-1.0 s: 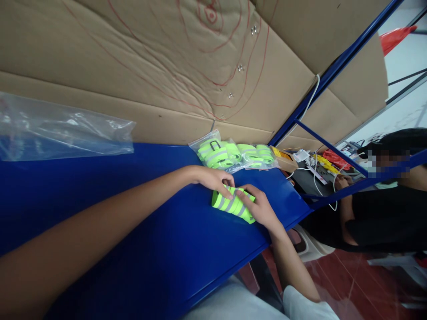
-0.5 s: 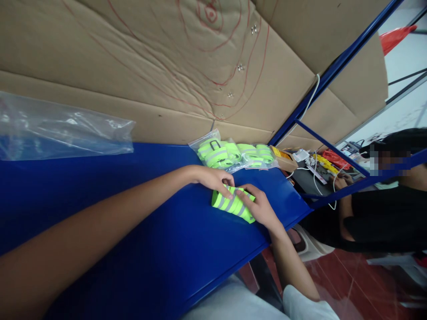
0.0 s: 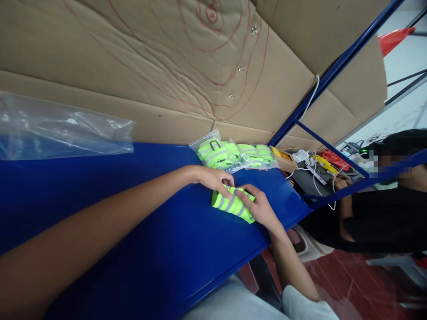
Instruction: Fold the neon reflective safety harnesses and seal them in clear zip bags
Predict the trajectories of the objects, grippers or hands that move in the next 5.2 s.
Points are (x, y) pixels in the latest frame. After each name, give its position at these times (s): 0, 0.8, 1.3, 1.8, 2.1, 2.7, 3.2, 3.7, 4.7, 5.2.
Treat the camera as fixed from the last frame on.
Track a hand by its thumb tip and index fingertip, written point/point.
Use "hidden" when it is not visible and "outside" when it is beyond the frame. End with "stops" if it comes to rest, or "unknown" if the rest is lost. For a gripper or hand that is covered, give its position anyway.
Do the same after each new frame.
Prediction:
folded neon reflective safety harness: (234, 204) (234, 204) (234, 204) (234, 204) (234, 204) (234, 204) (234, 203) (234, 204) (247, 209) (242, 207)
left hand: (231, 199)/(232, 190) (232, 199)/(232, 191) (233, 200)/(232, 191) (233, 200)/(232, 190) (232, 199)/(232, 191) (233, 200)/(232, 191) (233, 200)/(232, 191) (233, 199)/(233, 191) (243, 203)/(250, 184) (173, 161)/(172, 157)
right hand: (237, 191)/(235, 193) (237, 191)/(235, 193) (237, 191)/(235, 193) (237, 191)/(235, 193) (237, 191)/(235, 193) (237, 191)/(235, 193) (237, 191)/(235, 193) (237, 191)/(235, 193) (244, 197)/(241, 193) (242, 196)/(241, 195)

